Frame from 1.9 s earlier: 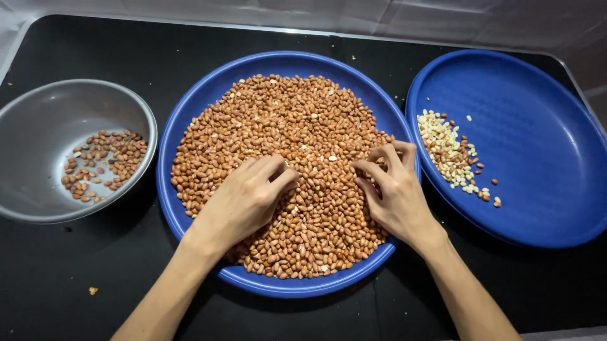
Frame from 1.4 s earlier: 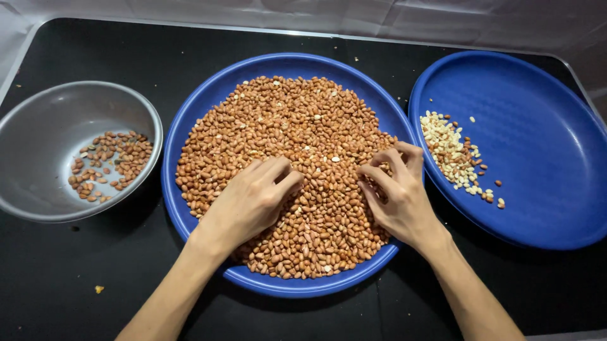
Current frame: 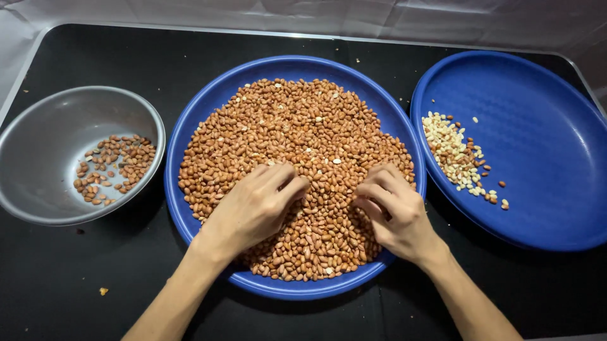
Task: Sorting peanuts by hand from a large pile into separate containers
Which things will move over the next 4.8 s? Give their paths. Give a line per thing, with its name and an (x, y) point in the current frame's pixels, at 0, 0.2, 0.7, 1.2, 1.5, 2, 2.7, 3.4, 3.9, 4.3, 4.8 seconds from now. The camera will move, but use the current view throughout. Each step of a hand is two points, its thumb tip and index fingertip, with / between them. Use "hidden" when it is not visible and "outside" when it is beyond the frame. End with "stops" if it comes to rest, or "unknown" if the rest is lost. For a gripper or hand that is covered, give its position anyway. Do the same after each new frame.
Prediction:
pale split peanut: hidden (329, 200) (338, 216) (361, 197) (446, 147) hidden hidden hidden hidden hidden hidden
pale split peanut: hidden hidden hidden hidden hidden hidden hidden hidden (353, 201) (435, 150) (467, 139)
left hand: (287, 191)/(306, 185) (307, 204)/(323, 204) (325, 220)/(330, 220) (325, 244)/(333, 239) (335, 264)/(337, 261) (331, 248)/(339, 245) (301, 205)/(311, 196) (298, 194)/(299, 193) (292, 189)/(298, 183) (273, 171)/(279, 166) (276, 173)/(276, 165)
right hand: (355, 195)/(353, 197) (343, 208)/(337, 202) (336, 217)/(332, 214) (359, 197)/(361, 198) (451, 144)/(447, 144) (442, 148)/(437, 143) (357, 209)/(352, 210) (369, 214)/(351, 209) (357, 204)/(346, 203) (438, 150)/(439, 150) (465, 138)/(477, 133)

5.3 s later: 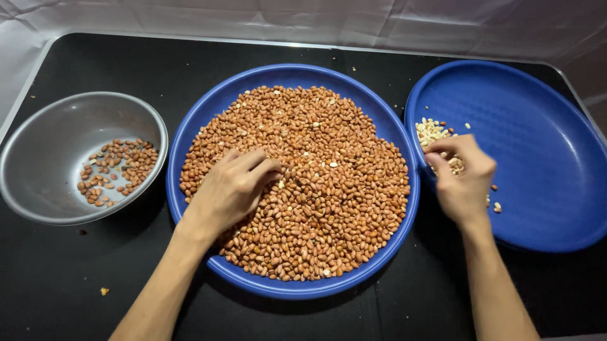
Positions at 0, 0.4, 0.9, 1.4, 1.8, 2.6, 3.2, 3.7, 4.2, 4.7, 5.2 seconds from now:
left hand: (278, 176)/(277, 170) (279, 177)/(292, 166) (288, 190)/(300, 182) (276, 171)/(279, 164) (269, 170)/(280, 149) (325, 217)/(327, 176) (327, 227)/(331, 192) (330, 232)/(345, 197) (301, 151)/(313, 128) (366, 258)/(392, 234) (344, 241)/(371, 221)
right hand: (431, 152)/(428, 150) (380, 176)/(376, 176) (352, 196)/(342, 198) (402, 169)/(387, 173) (443, 154)/(436, 145) (317, 211)/(311, 209) (437, 155)/(417, 145) (386, 157)/(382, 155) (380, 158)/(379, 156) (396, 154)/(393, 153) (392, 154)/(390, 151)

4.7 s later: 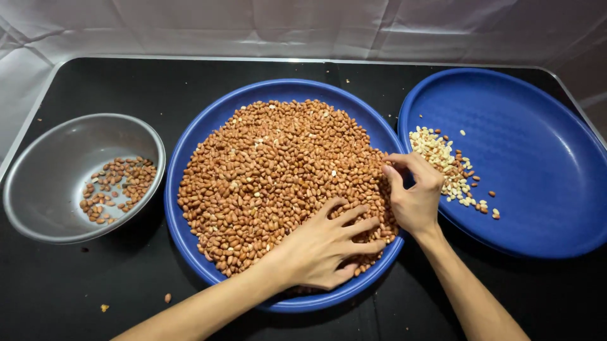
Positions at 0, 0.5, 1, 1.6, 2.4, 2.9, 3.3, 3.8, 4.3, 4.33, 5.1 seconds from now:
reddish-brown peanut: hidden hidden hidden hidden hidden (275, 193) (120, 152) hidden hidden hidden hidden
left hand: (360, 267)/(385, 243) (339, 251)/(365, 231) (264, 242)/(302, 211) (267, 245)/(296, 211) (279, 251)/(302, 231) (242, 213)/(273, 194) (119, 160)/(121, 142) (223, 190)/(228, 179) (222, 214)/(243, 197) (222, 214)/(243, 197) (234, 220)/(249, 206)
right hand: (387, 163)/(384, 162) (383, 163)/(381, 160) (382, 162)/(380, 160) (381, 163)/(378, 162) (381, 167)/(379, 166) (380, 167)/(377, 167) (378, 167)/(377, 168) (374, 170)/(373, 169) stops

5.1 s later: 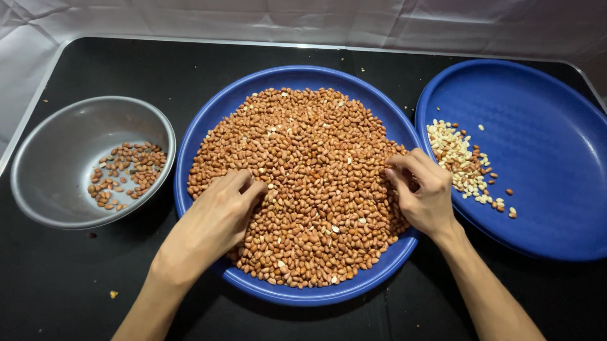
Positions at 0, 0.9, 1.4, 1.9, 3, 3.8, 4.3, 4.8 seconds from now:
reddish-brown peanut: (264, 190) (134, 148) hidden hidden hidden hidden hidden hidden
reddish-brown peanut: hidden hidden (247, 198) (220, 179) hidden hidden hidden hidden
left hand: (245, 212)/(261, 198) (131, 151)/(123, 152) (239, 207)/(249, 198) (209, 190)/(223, 174) (193, 177)/(202, 163) (249, 196)/(272, 186) (283, 207)/(307, 194) (286, 209)/(304, 204)

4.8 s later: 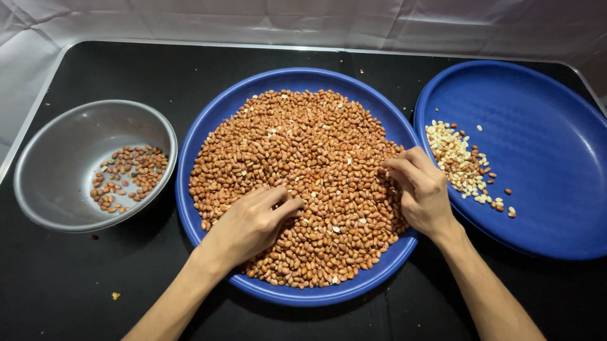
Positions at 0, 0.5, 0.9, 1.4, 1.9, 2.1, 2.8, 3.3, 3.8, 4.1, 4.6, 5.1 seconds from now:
left hand: (287, 210)/(305, 205) (291, 206)/(290, 199) (275, 200)/(292, 191) (278, 199)/(289, 182) (285, 199)/(280, 160) (283, 198)/(275, 153) (313, 266)/(318, 186) (325, 270)/(328, 198) (313, 225)/(321, 195) (335, 273)/(343, 221) (332, 260)/(352, 245) (307, 171)/(340, 153)
right hand: (393, 165)/(384, 167) (462, 142)/(459, 136) (416, 164)/(406, 158) (367, 213)/(368, 214) (372, 199)/(371, 205) (365, 198)/(361, 205) (351, 225)/(326, 212) (349, 229)/(332, 225) (362, 200)/(351, 204) (376, 194)/(369, 191) (370, 188)/(368, 189) (366, 189)/(365, 186)

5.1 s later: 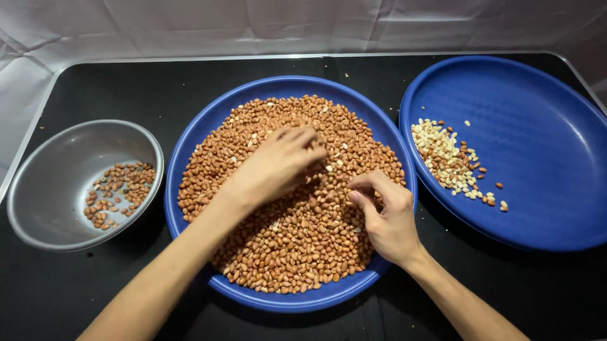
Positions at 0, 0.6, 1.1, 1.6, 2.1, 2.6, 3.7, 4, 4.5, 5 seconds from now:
handful of reddish-brown peanuts: hidden (289, 121) (317, 197) hidden hidden hidden hidden hidden hidden hidden
left hand: (294, 176)/(325, 156) (308, 122)/(302, 117) (348, 174)/(337, 161) (345, 125)/(337, 111) (352, 162)/(340, 146) (338, 159)/(326, 167) (322, 193)/(331, 168) (317, 195)/(324, 176) (269, 243)/(278, 231) (247, 185)/(254, 184)
right hand: (350, 191)/(348, 188) (349, 192)/(347, 190) (347, 192)/(346, 191) (349, 193)/(346, 190) (365, 183)/(365, 180) (364, 183)/(365, 180) (366, 183)/(368, 181) (364, 182)/(367, 181) stops

